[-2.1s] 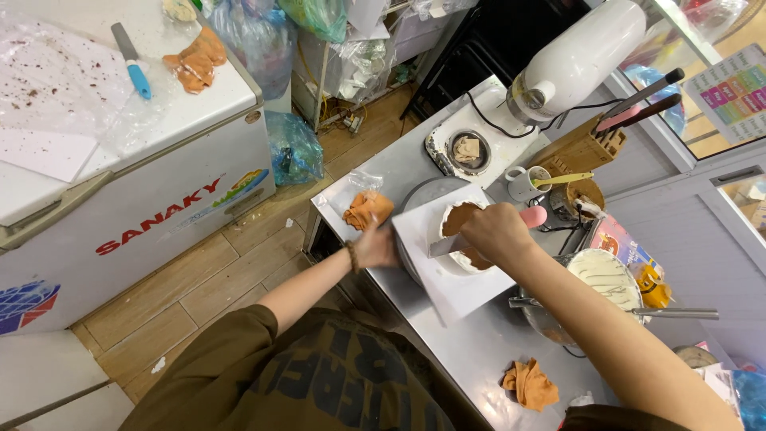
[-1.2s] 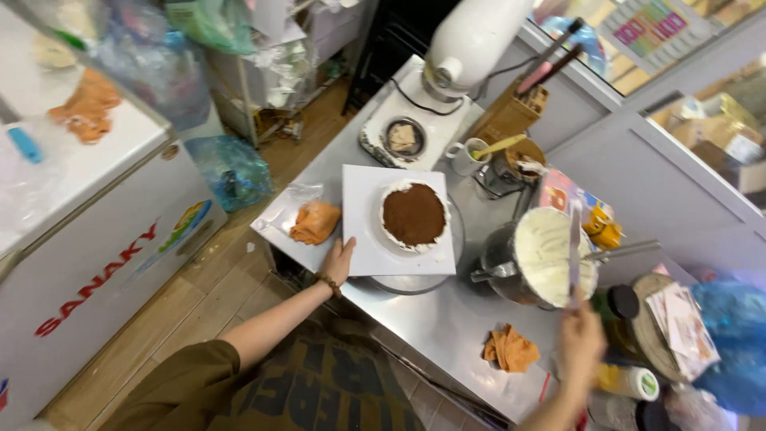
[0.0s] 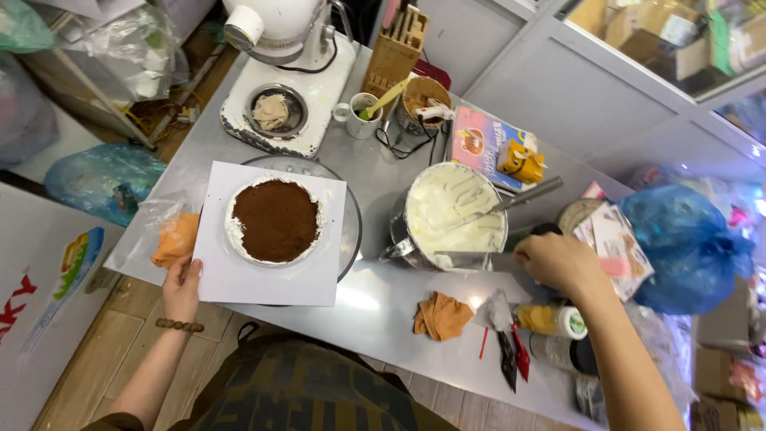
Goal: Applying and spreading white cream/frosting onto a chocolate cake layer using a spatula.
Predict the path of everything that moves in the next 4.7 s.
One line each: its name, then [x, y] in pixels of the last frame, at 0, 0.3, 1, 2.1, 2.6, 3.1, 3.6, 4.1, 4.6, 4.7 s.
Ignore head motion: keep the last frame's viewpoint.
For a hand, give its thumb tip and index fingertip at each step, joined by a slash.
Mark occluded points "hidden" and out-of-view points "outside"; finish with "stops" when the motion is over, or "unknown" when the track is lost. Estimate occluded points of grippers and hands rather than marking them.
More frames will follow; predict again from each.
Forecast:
pink-handled icing spatula: [509, 261] [495, 233] [486, 243] [337, 262] [310, 276] [340, 264] [315, 271] [314, 269] [349, 257] [356, 236]
round cake on square white board: [274, 225] [270, 230] [269, 233] [301, 223] [298, 222] [298, 220] [298, 221] [296, 224] [302, 215] [301, 214]
round metal cake turntable: [291, 230] [288, 228] [287, 231] [308, 224] [300, 225] [301, 225] [300, 225] [299, 226] [308, 229] [303, 233]
left hand: [197, 262]/[198, 256] [194, 268]/[193, 263] [190, 268]/[191, 262] [219, 242]/[223, 231] [219, 246]/[222, 234] [219, 243]/[223, 231] [219, 244]/[224, 232] [217, 244]/[222, 231] [180, 200]/[211, 196] [165, 199]/[208, 197]
right hand: [527, 262]/[521, 262] [503, 234]/[503, 232] [490, 246]/[492, 240] [341, 290]/[336, 268] [328, 298]/[321, 277] [339, 288]/[346, 268] [329, 294]/[323, 275] [332, 294]/[330, 278] [357, 280]/[354, 261] [367, 266]/[364, 245]

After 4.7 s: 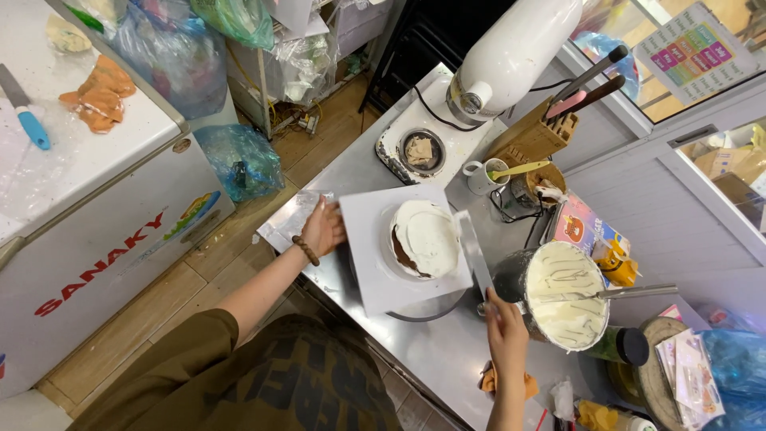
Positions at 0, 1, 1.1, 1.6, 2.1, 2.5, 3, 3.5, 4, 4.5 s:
pink-handled icing spatula: [483, 280] [643, 307] [623, 301] [564, 308] [516, 289] [479, 279] [457, 288] [478, 282] [473, 290] [471, 280]
left hand: [321, 195]/[344, 202] [353, 249]/[354, 246] [351, 249]/[352, 247] [347, 245]/[348, 244] [348, 226]/[349, 225] [365, 267]/[358, 263] [367, 273]/[358, 262] [360, 246]/[349, 235] [322, 232]/[340, 241] [308, 218]/[335, 224]
right hand: [488, 310]/[489, 290] [649, 305]/[643, 299] [618, 298]/[614, 295] [563, 307]/[559, 311] [521, 327]/[522, 297] [483, 310]/[480, 289] [467, 312]/[467, 295] [482, 310]/[481, 291] [480, 314]/[474, 295] [482, 304]/[479, 285]

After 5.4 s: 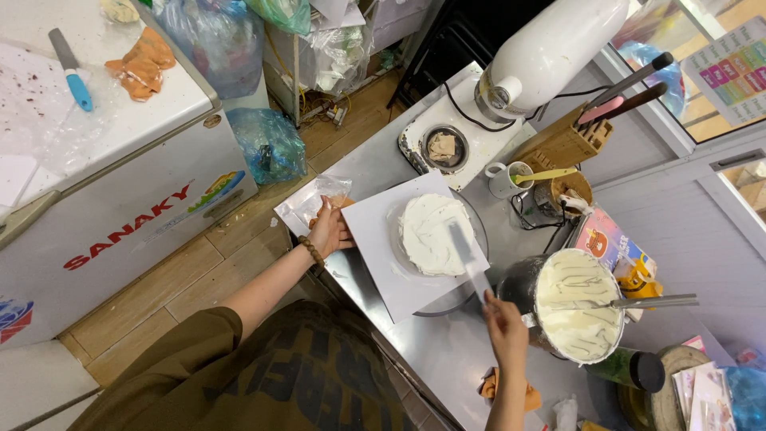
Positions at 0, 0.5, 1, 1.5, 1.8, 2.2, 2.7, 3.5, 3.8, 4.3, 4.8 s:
pink-handled icing spatula: [480, 283] [470, 305] [467, 304] [459, 294] [457, 300] [460, 299] [572, 334] [570, 365] [550, 425] [447, 223] [443, 225]
round cake on square white board: [430, 237] [434, 245] [448, 245] [438, 236] [439, 246] [453, 241] [445, 231] [436, 242] [434, 238] [433, 245] [437, 240]
left hand: [323, 195]/[354, 206] [327, 205]/[360, 219] [330, 202]/[366, 216] [329, 212]/[365, 233] [324, 203]/[363, 217] [336, 214]/[374, 230] [347, 230]/[382, 261] [346, 228]/[375, 248] [346, 245]/[373, 270] [364, 268]/[391, 285] [332, 231]/[361, 243]
right hand: [483, 313]/[485, 301] [477, 335]/[481, 320] [470, 336]/[475, 323] [462, 322]/[467, 312] [458, 330]/[464, 315] [462, 328]/[467, 313] [552, 353]/[565, 345] [561, 380]/[551, 382] outside [447, 226]/[437, 226] [445, 235]/[445, 236]

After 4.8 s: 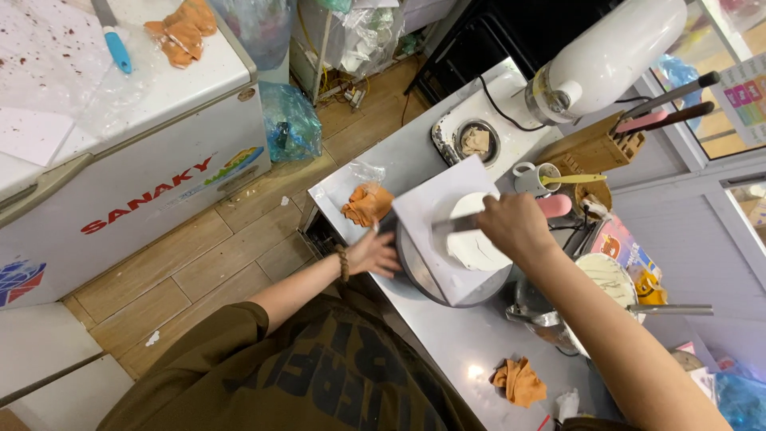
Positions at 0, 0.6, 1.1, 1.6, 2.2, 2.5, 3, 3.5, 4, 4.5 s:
pink-handled icing spatula: [493, 218] [488, 234] [485, 236] [482, 216] [481, 239] [480, 230] [483, 225] [487, 233] stops
left hand: [368, 215]/[390, 229] [372, 219]/[394, 236] [367, 211]/[393, 220] [374, 230]/[405, 252] [376, 219]/[400, 234] [360, 216]/[397, 236] [369, 200]/[394, 208] [360, 180]/[393, 185] [380, 194]/[413, 225] [357, 178]/[391, 196]
right hand: [494, 228]/[493, 230] [492, 237]/[493, 241] [489, 242]/[493, 245] [480, 218]/[481, 220] [480, 244]/[482, 245] [481, 236]/[481, 238] [485, 230]/[487, 233] [492, 238]/[494, 242] [484, 243]/[486, 246] [487, 241]/[489, 246]

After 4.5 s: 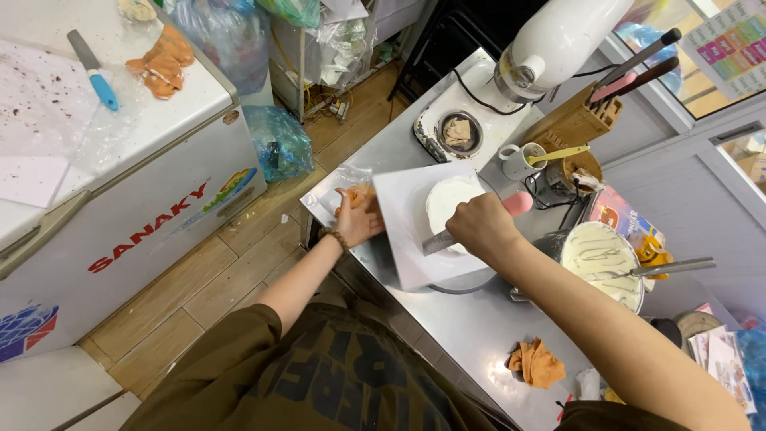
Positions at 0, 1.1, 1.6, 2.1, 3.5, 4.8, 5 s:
pink-handled icing spatula: [472, 226] [614, 291] [563, 368] [511, 262] [479, 257] [461, 257] [495, 245]
round cake on square white board: [450, 218] [466, 219] [472, 209] [469, 204] [469, 214] [448, 218] [448, 218]
left hand: [343, 186]/[381, 200] [389, 222]/[401, 241] [393, 203]/[407, 214] [392, 226]/[404, 239] [364, 204]/[375, 217] [357, 203]/[378, 220] [350, 198]/[370, 210]
right hand: [474, 230]/[477, 234] [609, 322]/[624, 304] [546, 390]/[561, 383] [504, 288]/[512, 274] [491, 278]/[494, 263] [472, 285]/[473, 269] [491, 276]/[495, 261]

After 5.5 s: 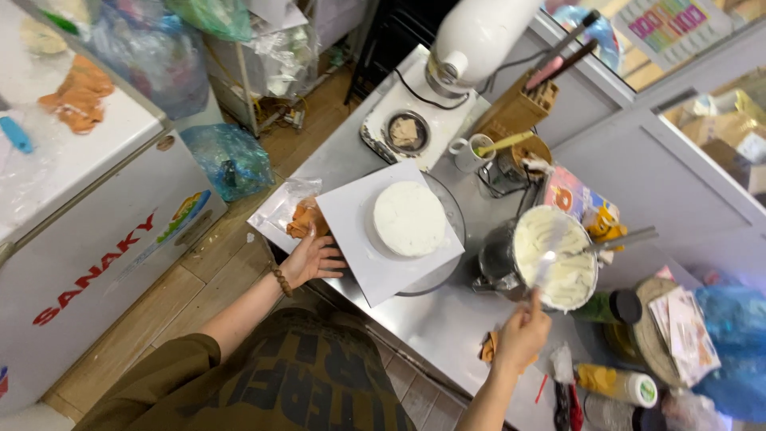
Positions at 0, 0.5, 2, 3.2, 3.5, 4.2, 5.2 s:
pink-handled icing spatula: [539, 283] [479, 385] [445, 320] stops
round metal cake turntable: [405, 235] [401, 237] [398, 229] [388, 228] stops
clear scraper with red edge: [541, 388] [541, 388] [481, 308] [452, 241] [450, 246] [454, 249] [531, 271]
left hand: [312, 223]/[336, 239] [303, 232]/[339, 240] [342, 257]/[341, 258] [314, 279]/[367, 287] [269, 265]/[317, 240] [320, 262]/[370, 274] [304, 268]/[356, 263]
right hand: [524, 306]/[536, 289] [462, 410]/[478, 395] [474, 311]/[471, 305] [453, 242]/[453, 239] [451, 248]/[451, 243] [451, 249]/[451, 244] [531, 290]/[532, 268]

